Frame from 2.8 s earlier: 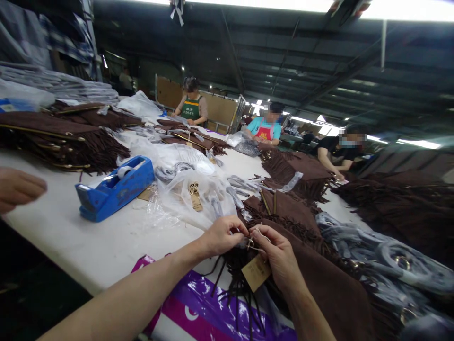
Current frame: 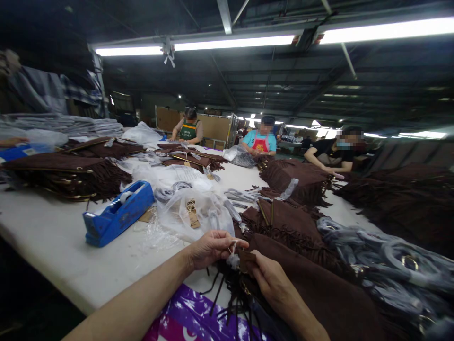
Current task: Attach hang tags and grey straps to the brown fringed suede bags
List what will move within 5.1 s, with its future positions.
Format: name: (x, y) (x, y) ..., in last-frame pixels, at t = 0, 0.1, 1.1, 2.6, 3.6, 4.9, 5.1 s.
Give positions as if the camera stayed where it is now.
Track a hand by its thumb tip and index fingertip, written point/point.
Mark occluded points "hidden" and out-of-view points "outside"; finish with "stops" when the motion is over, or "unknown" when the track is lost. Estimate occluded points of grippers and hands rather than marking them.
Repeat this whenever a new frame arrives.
brown fringed suede bag: (312, 289) (314, 289) (307, 285) (291, 263) (301, 279) stops
kraft paper hang tag: (246, 260) (244, 260) hidden (199, 271) stops
thin plastic loop fastener: hidden hidden hidden hidden hidden (274, 287) (289, 301)
left hand: (236, 242)/(231, 250) (238, 247)/(234, 253) (230, 280)/(242, 283) (150, 236)/(162, 235) (166, 256)/(180, 252) (146, 257)/(173, 244) (147, 244)/(174, 232)
right hand: (248, 262)/(246, 272) (246, 261)/(240, 267) (269, 335)/(254, 280) (216, 297)/(203, 303) (157, 276)/(157, 281) (305, 294)/(303, 285) (328, 316)/(323, 308)

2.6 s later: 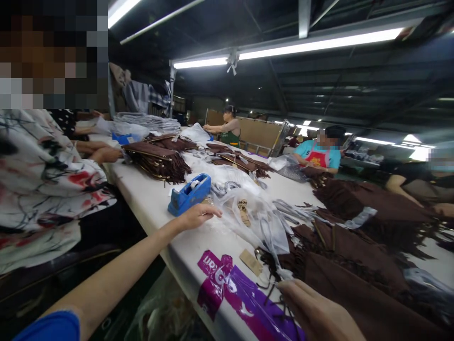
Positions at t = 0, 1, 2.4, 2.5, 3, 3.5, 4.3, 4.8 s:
brown fringed suede bag: (351, 298) (366, 322) (366, 322) (366, 322) (366, 322) (366, 322) (358, 322) (367, 332)
thin plastic loop fastener: hidden hidden (352, 301) (375, 321) outside outside outside outside
left hand: (215, 218)/(223, 220) (221, 238)/(233, 239) (208, 233)/(229, 230) (210, 223)/(231, 221) outside/(353, 335) outside (408, 315)/(394, 317) (344, 294)/(337, 295)
right hand: (274, 288)/(260, 287) (217, 251)/(216, 255) (402, 321)/(394, 315) outside outside outside outside outside

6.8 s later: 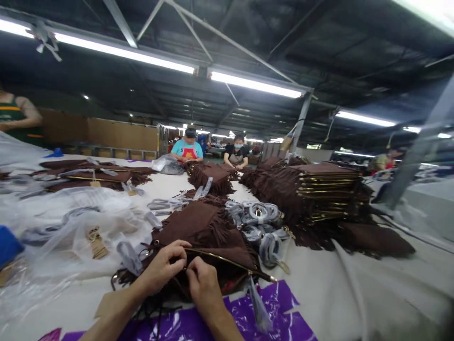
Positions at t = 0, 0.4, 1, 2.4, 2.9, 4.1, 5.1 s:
brown fringed suede bag: (213, 260) (215, 259) (216, 262) hidden (223, 261) (223, 268) (223, 267)
coiled grey strap: (272, 247) (272, 247) (272, 247) (261, 228) (154, 271) (151, 263) (154, 259)
left hand: (185, 259)/(186, 264) (181, 267)/(187, 266) (180, 267)/(183, 273) (256, 204)/(256, 212) (174, 236)/(184, 229) (172, 266)/(185, 240) (173, 257)/(181, 257)

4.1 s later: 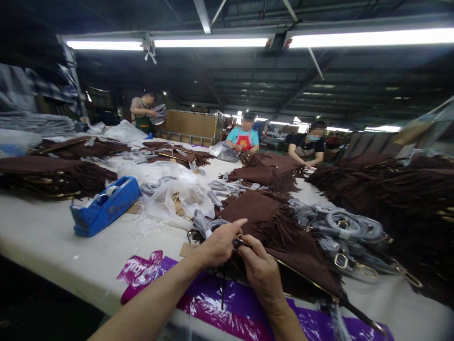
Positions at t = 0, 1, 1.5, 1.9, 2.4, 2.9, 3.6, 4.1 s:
thin plastic loop fastener: hidden hidden hidden (246, 242) (256, 246) (242, 237) (246, 242) (246, 241)
left hand: (234, 242)/(248, 223) (235, 234)/(242, 237) (234, 236)/(244, 229) (240, 243)/(249, 240) (246, 233)/(247, 240) (253, 258)/(254, 263) (249, 250)/(248, 255) (242, 243)/(249, 240)
right hand: (245, 251)/(236, 249) (244, 245)/(240, 251) (243, 245)/(240, 253) (245, 244)/(241, 251) (261, 247)/(259, 257) (244, 231)/(242, 236) (248, 241)/(246, 243) (250, 242)/(249, 245)

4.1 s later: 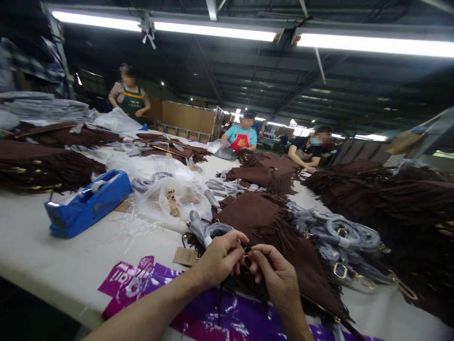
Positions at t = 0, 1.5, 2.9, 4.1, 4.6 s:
brown fringed suede bag: (294, 275) (294, 275) (291, 279) (290, 271) (283, 278)
coiled grey strap: (219, 234) (219, 234) (260, 331) hidden hidden
left hand: (243, 252)/(250, 249) (243, 258)/(249, 256) (249, 272)/(259, 271) (255, 265)/(261, 271) (247, 281)/(249, 284)
right hand: (252, 252)/(249, 254) (248, 256)/(246, 265) outside unknown

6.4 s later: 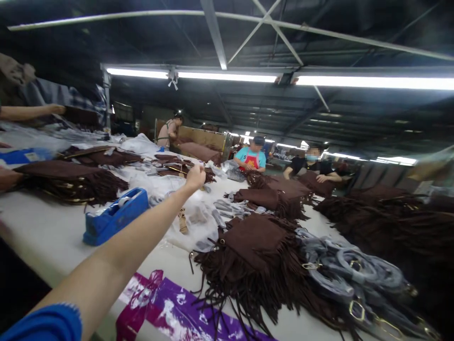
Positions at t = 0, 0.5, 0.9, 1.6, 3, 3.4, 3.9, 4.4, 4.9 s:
brown fringed suede bag: (199, 152) (184, 164) stops
brown fringed suede bag: (254, 240) (266, 224) (277, 210) (267, 282) (230, 246) stops
kraft paper hang tag: hidden hidden hidden hidden hidden hidden hidden (184, 215) (206, 205)

